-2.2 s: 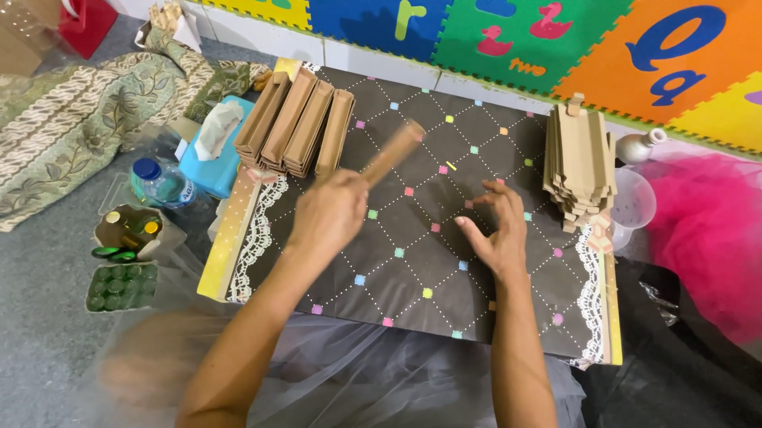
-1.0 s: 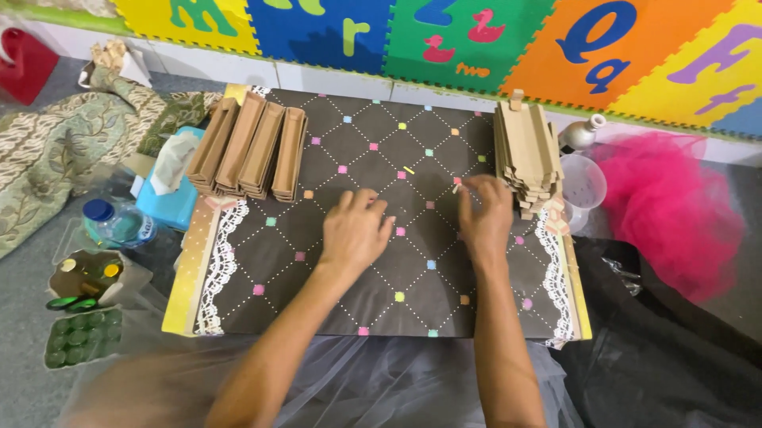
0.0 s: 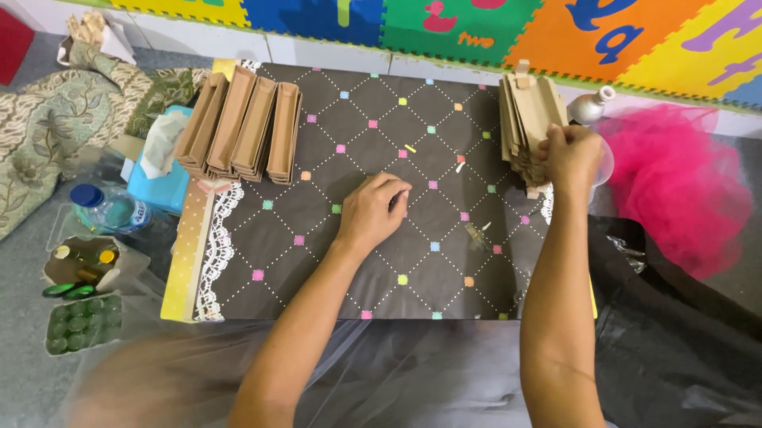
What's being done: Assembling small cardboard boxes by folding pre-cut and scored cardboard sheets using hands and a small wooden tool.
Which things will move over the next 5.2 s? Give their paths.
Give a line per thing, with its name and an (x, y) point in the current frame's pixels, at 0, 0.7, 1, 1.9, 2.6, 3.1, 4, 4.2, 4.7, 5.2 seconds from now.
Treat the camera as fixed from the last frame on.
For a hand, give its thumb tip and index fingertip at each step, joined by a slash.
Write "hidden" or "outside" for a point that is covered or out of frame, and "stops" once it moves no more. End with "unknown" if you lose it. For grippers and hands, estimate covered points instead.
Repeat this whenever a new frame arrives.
pre-cut cardboard box blank: (539, 119) (485, 104) (392, 168) (393, 166) (401, 171) (404, 171) (405, 170) (401, 167) (400, 168) (406, 167)
left hand: (403, 195)/(407, 191) (392, 177)/(397, 150) (395, 188)/(406, 174) (374, 190)/(371, 185) (382, 191)/(386, 191) (378, 196)/(382, 197) (376, 187)/(377, 174) (399, 215)/(396, 192) (402, 215)/(397, 190) (405, 221)/(408, 192)
right hand: (542, 132)/(541, 136) (510, 133)/(509, 135) (417, 202)/(424, 193) (428, 191)/(429, 192) (415, 194)/(416, 192) (411, 202)/(410, 196) (423, 195)/(423, 190) (425, 193)/(421, 192) (419, 193)/(420, 191) (423, 210)/(414, 198)

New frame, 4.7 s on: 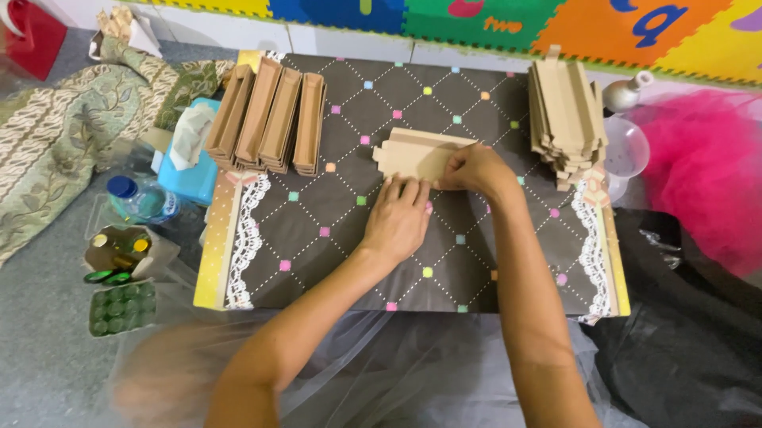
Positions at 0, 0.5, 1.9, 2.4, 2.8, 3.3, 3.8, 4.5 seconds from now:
pre-cut cardboard box blank: (429, 158) (435, 157) (437, 158) (429, 158) (429, 179) (423, 189) (421, 192) (432, 200)
left hand: (429, 207)/(425, 181) (432, 212)/(435, 183) (437, 213)/(419, 181) (421, 185)/(419, 182) (408, 171)/(415, 157) (401, 175)/(407, 178) (403, 174)/(407, 177) (407, 185)/(411, 176)
right hand: (446, 184)/(447, 182) (451, 201)/(442, 189) (442, 207)/(457, 188) (456, 160)/(457, 147) (445, 168)/(443, 165) (441, 177)/(439, 175) (439, 177)/(440, 181) (442, 192)/(429, 185)

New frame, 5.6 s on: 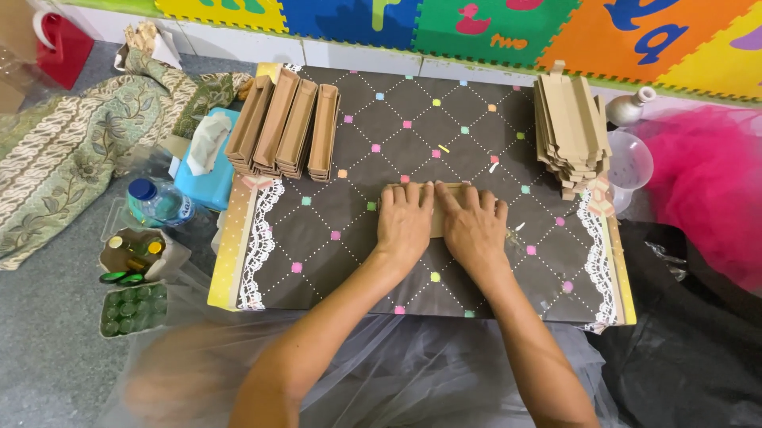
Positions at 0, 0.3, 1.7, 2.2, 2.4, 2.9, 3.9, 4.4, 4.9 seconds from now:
pre-cut cardboard box blank: (438, 210) (437, 209) (439, 200) (435, 206) (432, 203) (428, 197) (439, 182) stops
left hand: (432, 212)/(427, 187) (431, 213)/(412, 185) (420, 194)/(421, 179) (419, 198)/(426, 199) (420, 200)/(429, 199) (406, 196)/(406, 200) (438, 215)/(434, 182) (435, 210)/(426, 174) (427, 204)/(430, 173)
right hand: (454, 214)/(446, 187) (454, 213)/(458, 186) (460, 183)/(460, 181) (450, 198)/(442, 194) (435, 204)/(438, 197) (440, 207)/(451, 207) (442, 195)/(439, 177) (442, 196)/(456, 169) (443, 195)/(447, 189)

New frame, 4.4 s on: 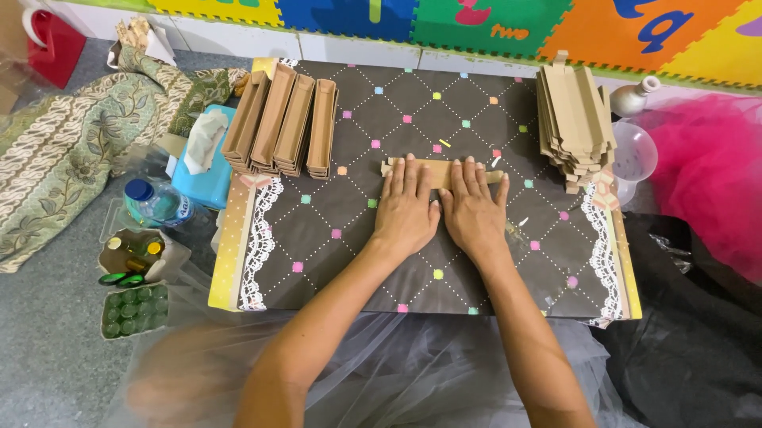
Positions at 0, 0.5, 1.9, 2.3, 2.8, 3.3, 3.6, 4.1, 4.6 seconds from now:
pre-cut cardboard box blank: (438, 175) (437, 172) (434, 179) (433, 180) (432, 186) (435, 201) (436, 204) (439, 213) (441, 217)
left hand: (435, 206)/(425, 169) (427, 199)/(430, 168) (420, 181)/(421, 179) (417, 183)/(426, 169) (423, 196)/(425, 190) (435, 216)/(436, 192) (440, 210)/(435, 187) (431, 192)/(432, 165) (432, 195)/(434, 171)
right hand: (442, 191)/(456, 164) (443, 190)/(447, 184) (447, 180)/(445, 176) (443, 187)/(445, 182) (441, 185)/(449, 168) (447, 177)/(458, 162) (447, 179)/(459, 163) (444, 182)/(445, 168) (444, 183)/(444, 171)

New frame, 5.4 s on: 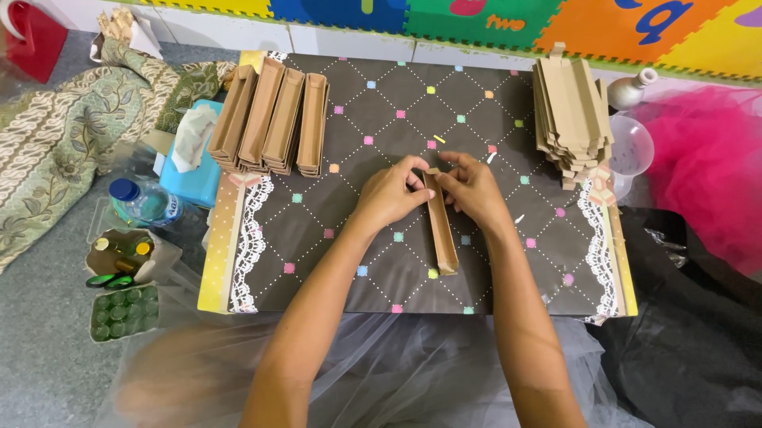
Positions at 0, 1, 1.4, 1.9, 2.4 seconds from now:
pre-cut cardboard box blank: (441, 221) (432, 226) (433, 224) (416, 221) (451, 222)
left hand: (431, 196)/(425, 169) (428, 199)/(429, 165) (426, 197)/(429, 169) (415, 178)/(427, 168) (414, 186)/(417, 176)
right hand: (439, 178)/(440, 162) (438, 181)/(436, 177) (442, 177)/(439, 170) (438, 179)/(437, 166) (426, 185)/(430, 164)

